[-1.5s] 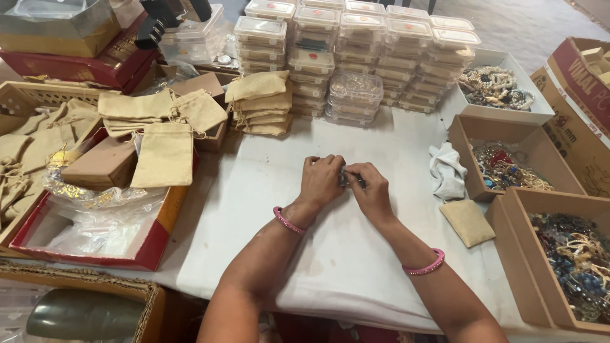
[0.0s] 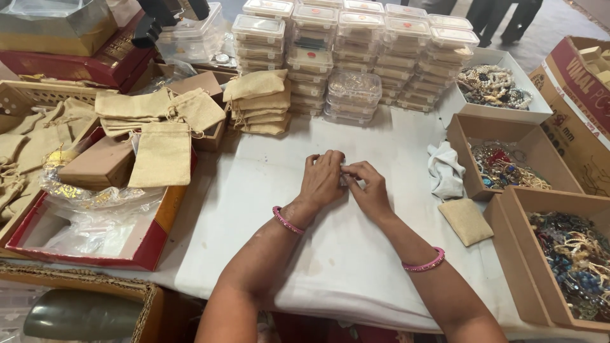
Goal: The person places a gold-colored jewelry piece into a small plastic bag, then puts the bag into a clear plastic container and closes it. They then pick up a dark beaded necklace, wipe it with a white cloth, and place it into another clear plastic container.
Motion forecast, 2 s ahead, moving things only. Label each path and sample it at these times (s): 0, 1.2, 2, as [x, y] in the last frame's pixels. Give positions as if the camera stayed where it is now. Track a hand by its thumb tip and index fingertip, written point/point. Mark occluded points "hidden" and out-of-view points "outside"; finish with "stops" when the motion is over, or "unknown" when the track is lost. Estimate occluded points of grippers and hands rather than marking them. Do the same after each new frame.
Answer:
left hand: [343, 181]/[341, 159] [354, 166]/[352, 155] [346, 167]/[344, 167]
right hand: [347, 177]/[342, 167] [364, 168]/[362, 164] [367, 166]/[365, 168]

